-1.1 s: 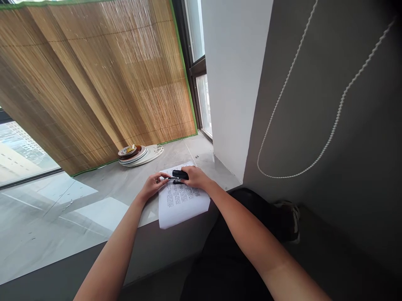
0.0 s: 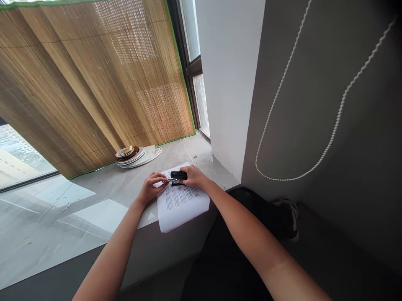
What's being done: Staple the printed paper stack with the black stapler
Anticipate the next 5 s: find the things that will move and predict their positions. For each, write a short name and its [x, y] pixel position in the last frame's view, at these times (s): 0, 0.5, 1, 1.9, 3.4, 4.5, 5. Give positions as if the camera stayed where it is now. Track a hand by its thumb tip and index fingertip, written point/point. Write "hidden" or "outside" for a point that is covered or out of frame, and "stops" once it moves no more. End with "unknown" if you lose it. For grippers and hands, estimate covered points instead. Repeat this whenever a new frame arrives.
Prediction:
black stapler: [178, 177] [178, 177] [178, 178] [178, 177] [173, 180] [195, 159] [198, 159]
left hand: [168, 183]/[169, 182] [168, 182]/[169, 181] [169, 184]/[169, 183] [168, 181]/[168, 178] [168, 181]/[166, 180] [186, 172]/[187, 166] [191, 173]/[195, 168]
right hand: [180, 182]/[181, 178] [179, 182]/[181, 178] [179, 183]/[181, 179] [179, 182]/[181, 178] [175, 185]/[176, 181] [195, 161]/[189, 156] [197, 161]/[191, 157]

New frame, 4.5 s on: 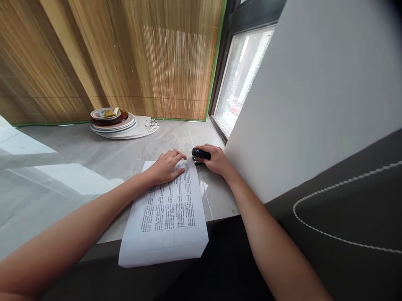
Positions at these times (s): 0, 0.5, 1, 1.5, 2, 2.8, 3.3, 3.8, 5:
black stapler: [201, 156] [206, 157] [206, 158] [201, 160] [200, 160] [209, 154] [176, 176] [182, 174] [175, 169]
printed paper stack: [168, 207] [171, 214] [173, 213] [173, 214] [174, 214] [173, 213] [178, 203] stops
left hand: [184, 169]/[187, 162] [191, 174]/[198, 168] [192, 177]/[198, 168] [191, 176]/[199, 169] [190, 175]/[198, 170] [190, 173]/[198, 169] [154, 145]/[159, 145] [130, 130]/[121, 137] [168, 158]/[171, 160]
right hand: [200, 158]/[194, 149] [203, 160]/[197, 152] [201, 160]/[196, 152] [199, 159]/[191, 154] [197, 158]/[191, 155] [215, 157]/[211, 149] [177, 184]/[177, 177] [174, 158]/[176, 152] [174, 181]/[177, 174]

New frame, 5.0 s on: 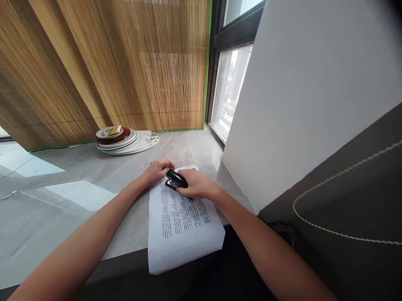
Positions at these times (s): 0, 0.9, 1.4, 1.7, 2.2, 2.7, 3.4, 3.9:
black stapler: [177, 180] [178, 188] [177, 187] [176, 184] [180, 163] [177, 164] [179, 184] [179, 184]
left hand: [169, 169]/[173, 171] [174, 168]/[173, 167] [173, 168]/[172, 167] [173, 164]/[172, 165] [164, 152]/[173, 154] [167, 157]/[172, 156] [173, 158]/[166, 150] [174, 161]/[171, 154]
right hand: [177, 191]/[179, 184] [191, 191]/[180, 186] [184, 189]/[175, 177] [180, 191]/[179, 187] [187, 169]/[176, 167] [180, 173]/[167, 169] [177, 177]/[177, 170] [179, 165]/[175, 164]

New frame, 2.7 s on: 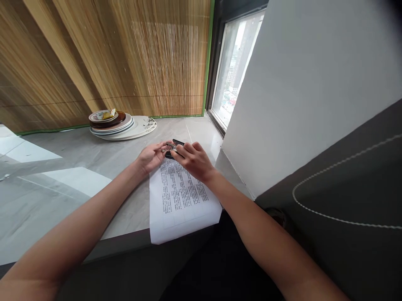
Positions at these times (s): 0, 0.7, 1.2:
black stapler: [175, 150] [177, 169] [177, 169]
left hand: [165, 143]/[170, 142] [171, 143]/[163, 134] [173, 145]/[169, 139]
right hand: [178, 158]/[165, 154] [176, 162]/[175, 155] [177, 150]/[173, 149]

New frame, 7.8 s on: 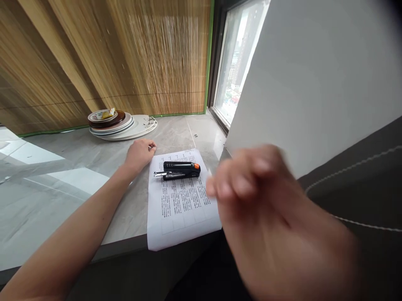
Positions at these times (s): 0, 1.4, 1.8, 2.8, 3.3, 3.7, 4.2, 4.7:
black stapler: [180, 171] [189, 157] [190, 157] [189, 157] [189, 158] [188, 158] [191, 157] [188, 160]
left hand: [154, 149]/[157, 149] [175, 157]/[176, 152] [179, 160]/[181, 156] [181, 165]/[183, 162] [180, 161]/[181, 158] [181, 163]/[181, 161] [178, 162]/[180, 161] [182, 160]/[179, 153]

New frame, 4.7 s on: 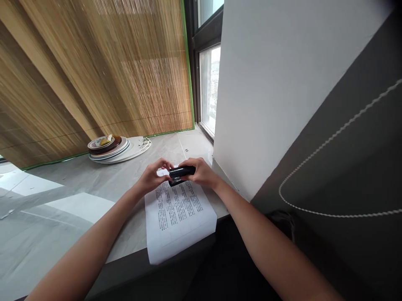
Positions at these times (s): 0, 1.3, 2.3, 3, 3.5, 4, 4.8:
black stapler: [182, 174] [195, 161] [190, 163] [186, 165] stops
printed paper stack: [178, 210] [181, 214] [177, 220] stops
left hand: [174, 176]/[171, 170] [172, 182]/[188, 172] [172, 184]/[190, 178] stops
right hand: [181, 179]/[177, 171] [196, 163]/[190, 157] [190, 163]/[180, 158] [188, 164]/[177, 161] stops

